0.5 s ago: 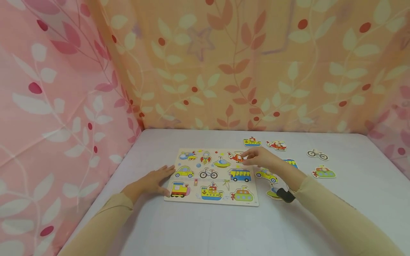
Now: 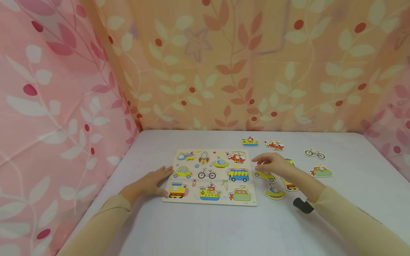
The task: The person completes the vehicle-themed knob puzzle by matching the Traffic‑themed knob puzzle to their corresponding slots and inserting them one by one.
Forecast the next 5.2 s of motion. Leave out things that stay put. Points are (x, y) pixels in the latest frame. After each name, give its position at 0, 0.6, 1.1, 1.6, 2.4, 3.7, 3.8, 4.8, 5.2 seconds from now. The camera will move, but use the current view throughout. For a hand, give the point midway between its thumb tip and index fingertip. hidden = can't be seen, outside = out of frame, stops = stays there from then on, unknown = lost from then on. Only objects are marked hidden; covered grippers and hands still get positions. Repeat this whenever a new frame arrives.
yellow and blue UFO puzzle piece: (275, 193) (275, 193) (275, 193) (275, 193) (274, 193) (259, 177) (258, 177) (242, 167) (237, 166)
right hand: (253, 165) (266, 179) (274, 185) (275, 191) (274, 192) (258, 176) (257, 176) (243, 168) (237, 165)

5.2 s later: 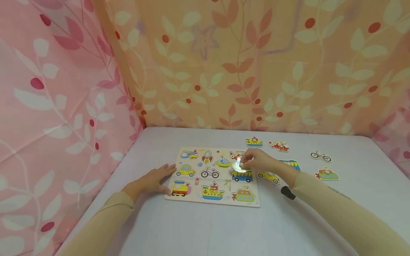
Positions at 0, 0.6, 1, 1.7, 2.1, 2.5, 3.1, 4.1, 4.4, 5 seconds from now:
yellow and blue UFO puzzle piece: (240, 166) (229, 161) (225, 163) stops
right hand: (241, 166) (232, 161) (228, 162) (225, 163) (224, 162) (223, 163) (230, 159) (263, 150) (267, 147) (275, 145)

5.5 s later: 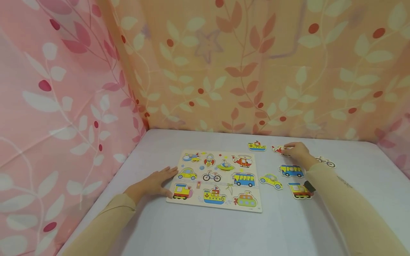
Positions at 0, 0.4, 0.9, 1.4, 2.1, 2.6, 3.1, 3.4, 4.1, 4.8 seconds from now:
red helicopter puzzle piece: (282, 151) (282, 151) (282, 151) (283, 150) (286, 153) (280, 157) (270, 158) (263, 159) (252, 161) (245, 163)
right hand: (285, 150) (283, 150) (283, 151) (284, 150) (286, 150) (279, 155) (269, 156) (263, 156) (250, 160) (245, 161)

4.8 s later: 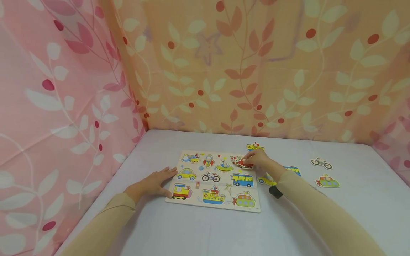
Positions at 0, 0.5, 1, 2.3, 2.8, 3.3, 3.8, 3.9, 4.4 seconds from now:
right hand: (243, 161) (241, 160) (240, 162) (274, 161) (273, 173) (272, 178) stops

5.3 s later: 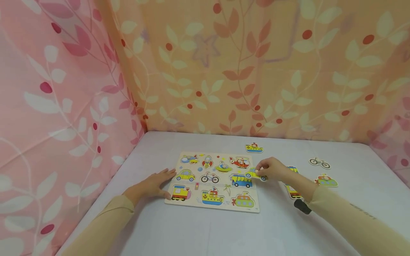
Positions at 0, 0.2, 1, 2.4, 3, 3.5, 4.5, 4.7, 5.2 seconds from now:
yellow car puzzle piece: (257, 175) (249, 176) (234, 176) (218, 179) (210, 179) (201, 181) (187, 178) (186, 177) (185, 176)
right hand: (255, 174) (248, 174) (233, 175) (217, 178) (209, 179) (200, 181) (187, 180) (186, 178) (184, 175)

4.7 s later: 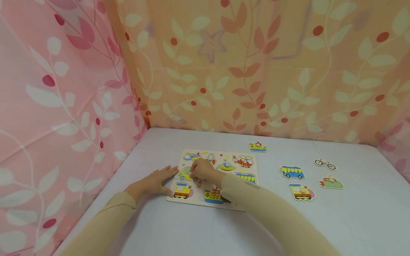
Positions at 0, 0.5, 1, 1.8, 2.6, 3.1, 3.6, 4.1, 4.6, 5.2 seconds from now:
right hand: (188, 176) (187, 173) (190, 171) (211, 170) (190, 175) (199, 171) (225, 169) (250, 166) (272, 164) (290, 164)

